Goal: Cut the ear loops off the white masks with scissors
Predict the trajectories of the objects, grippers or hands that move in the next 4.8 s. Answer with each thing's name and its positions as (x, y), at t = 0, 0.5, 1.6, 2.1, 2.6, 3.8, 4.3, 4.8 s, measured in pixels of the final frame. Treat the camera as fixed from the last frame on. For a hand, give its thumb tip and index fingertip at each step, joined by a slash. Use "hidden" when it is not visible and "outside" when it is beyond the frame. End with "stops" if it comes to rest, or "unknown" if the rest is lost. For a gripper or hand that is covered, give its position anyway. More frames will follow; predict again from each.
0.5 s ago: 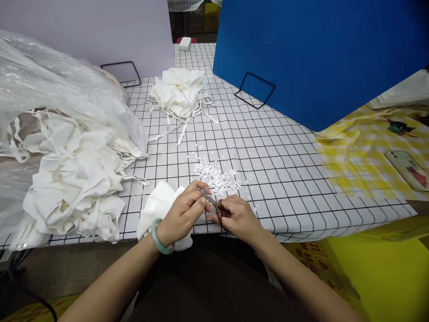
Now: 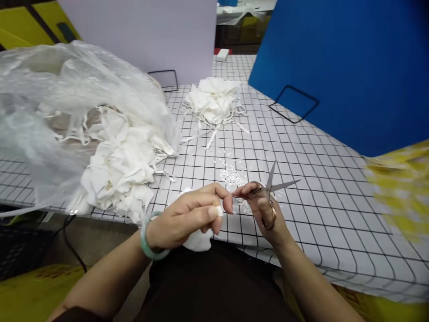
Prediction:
metal scissors with copper handles: (268, 191) (207, 200) (195, 192) (190, 187) (189, 189) (207, 214) (207, 215) (213, 214)
white face mask: (194, 228) (189, 190) (183, 187) (186, 190) (184, 188) (200, 201) (201, 198) (199, 196)
left hand: (221, 206)/(215, 234) (162, 107)/(170, 116) (171, 205)/(175, 210) (168, 199)/(169, 211) (166, 196)/(175, 203) (188, 204)/(192, 219) (191, 207)/(199, 218) (200, 206)/(203, 221)
right hand: (259, 197)/(242, 191) (203, 202)/(184, 203) (183, 195)/(184, 192) (170, 200)/(182, 198) (162, 207)/(178, 200) (191, 234)/(214, 230) (188, 233)/(215, 232) (196, 230)/(224, 234)

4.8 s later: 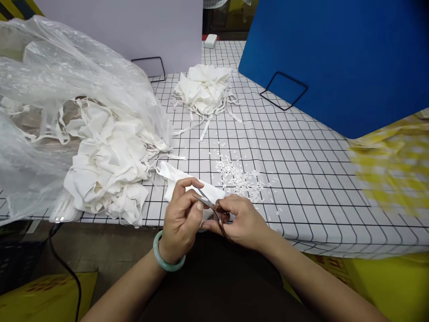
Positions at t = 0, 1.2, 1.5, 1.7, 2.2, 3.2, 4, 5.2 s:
metal scissors with copper handles: (214, 207) (196, 203) (231, 44) (227, 44) (165, 142) (191, 163) (217, 200) (244, 200)
white face mask: (198, 190) (187, 193) (209, 77) (205, 69) (203, 79) stops
white face mask: hidden hidden hidden hidden (145, 143) (163, 169) (170, 177) (186, 182)
left hand: (202, 200)/(206, 214) (179, 210)/(187, 211) (194, 59)/(199, 45) (200, 101)/(206, 89) (161, 165)/(165, 165) (166, 194)/(180, 203) (201, 190)/(207, 207) (237, 189)/(241, 203)
right hand: (199, 224)/(227, 226) (199, 209)/(197, 207) (214, 65)/(223, 61) (213, 59)/(224, 54) (163, 152)/(168, 149) (178, 183)/(186, 172) (208, 221)/(228, 214) (234, 208)/(256, 217)

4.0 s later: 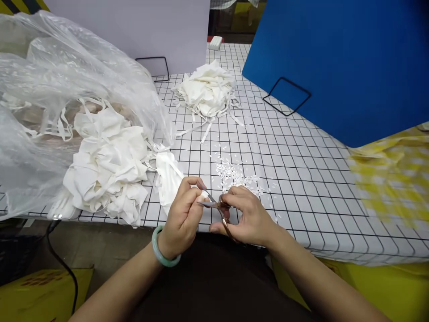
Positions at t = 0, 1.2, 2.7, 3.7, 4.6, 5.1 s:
metal scissors with copper handles: (217, 205) (244, 205) (207, 171) (212, 201) (217, 204) (241, 204)
white face mask: (171, 181) (184, 186) (186, 192) (180, 193) (179, 185) (188, 189)
left hand: (202, 195)/(207, 212) (237, 195)/(241, 208) (171, 177)/(172, 183) (194, 192)/(200, 207) (205, 198)/(214, 210) (232, 196)/(235, 208)
right hand: (207, 226)/(227, 219) (234, 213)/(255, 223) (186, 180)/(193, 174) (199, 221)/(219, 216) (204, 222)/(231, 222) (229, 214)/(243, 222)

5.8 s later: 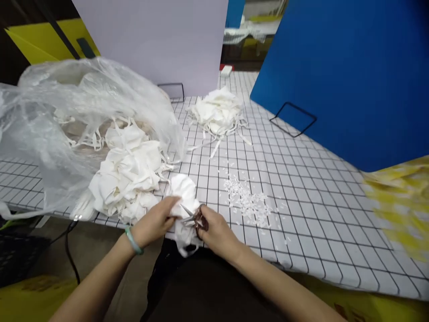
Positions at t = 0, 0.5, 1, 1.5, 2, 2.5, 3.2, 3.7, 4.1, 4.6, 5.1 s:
metal scissors with copper handles: (194, 217) (243, 76) (229, 184) (241, 181) (216, 176) (209, 224) (200, 162) (211, 195) (223, 221) stops
white face mask: (184, 204) (221, 86) (214, 109) (214, 109) (214, 109) (214, 109) hidden hidden hidden hidden hidden
white face mask: hidden hidden hidden (169, 156) (181, 196) (179, 190) (185, 207) (193, 211) (195, 202) stops
left hand: (175, 219)/(183, 208) (216, 101)/(212, 84) (236, 185)/(236, 180) (175, 153)/(173, 156) (173, 154)/(171, 161) (194, 196)/(197, 196) (180, 204)/(184, 210) (190, 195)/(197, 206) (207, 207)/(211, 219) (209, 211)/(214, 221) (213, 211)/(218, 224)
right hand: (197, 232)/(198, 226) (231, 98)/(238, 92) (228, 195)/(234, 202) (221, 192)/(232, 183) (199, 187)/(210, 182) (195, 227)/(207, 223) (187, 184)/(195, 172) (195, 204)/(203, 200) (212, 235)/(231, 235) (211, 235)/(231, 237) (212, 234)/(234, 241)

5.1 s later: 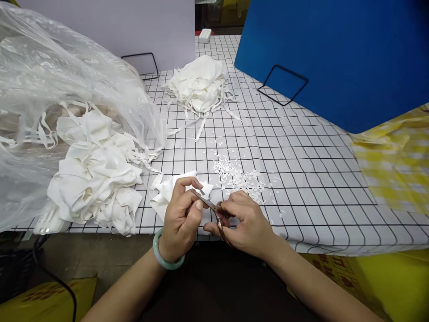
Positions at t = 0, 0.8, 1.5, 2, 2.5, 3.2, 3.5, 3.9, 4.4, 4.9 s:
metal scissors with copper handles: (215, 208) (242, 201) (239, 173) (182, 187) (217, 156) (203, 146) (193, 153) (203, 185) (218, 184) (205, 187)
white face mask: (176, 191) (182, 199) (184, 203) (173, 212) (185, 197) (178, 204) (180, 212) (186, 223) (196, 224) (195, 218)
left hand: (199, 200)/(206, 213) (197, 200)/(206, 207) (153, 186)/(164, 183) (148, 178)/(158, 175) (175, 189)/(180, 184) (141, 194)/(151, 192) (156, 209)/(166, 221) (172, 186)/(185, 199) (195, 196)/(205, 210) (186, 185)/(197, 200)
right hand: (202, 225)/(227, 228) (214, 217)/(226, 206) (210, 188)/(221, 178) (178, 197)/(181, 186) (191, 174)/(205, 162) (183, 167)/(192, 159) (173, 175)/(184, 166) (185, 198)/(193, 189) (194, 197)/(200, 192) (181, 203)/(190, 205)

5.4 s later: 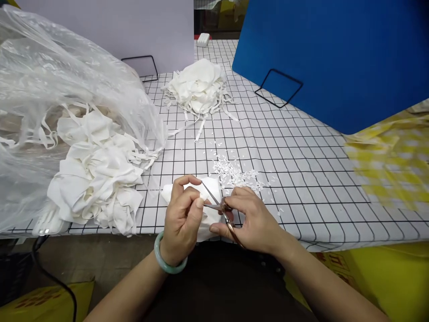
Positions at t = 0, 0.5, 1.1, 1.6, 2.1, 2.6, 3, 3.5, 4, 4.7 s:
metal scissors with copper handles: (221, 207) (220, 208) (221, 210) (237, 207) (195, 221) (215, 91) (143, 167) (175, 175) (205, 176) (190, 174)
white face mask: (203, 199) (205, 194) (208, 193) (194, 198) (193, 205) (203, 61) (194, 77) stops
white face mask: hidden hidden hidden hidden hidden hidden (118, 154) (117, 156) (155, 170) (148, 179)
left hand: (200, 197)/(208, 209) (203, 201)/(214, 214) (209, 204)/(219, 214) (224, 201)/(231, 213) (177, 218)/(186, 211) (196, 134)/(199, 130) (151, 198)/(159, 197) (141, 158)/(146, 155) (198, 219)/(206, 213) (166, 182)/(180, 193)
right hand: (206, 229)/(227, 222) (205, 227)/(232, 225) (207, 224)/(232, 228) (225, 214)/(245, 225) (199, 226)/(198, 225) (203, 99)/(209, 92) (151, 171)/(147, 165) (173, 192)/(178, 188) (188, 193)/(200, 188) (176, 192)/(181, 181)

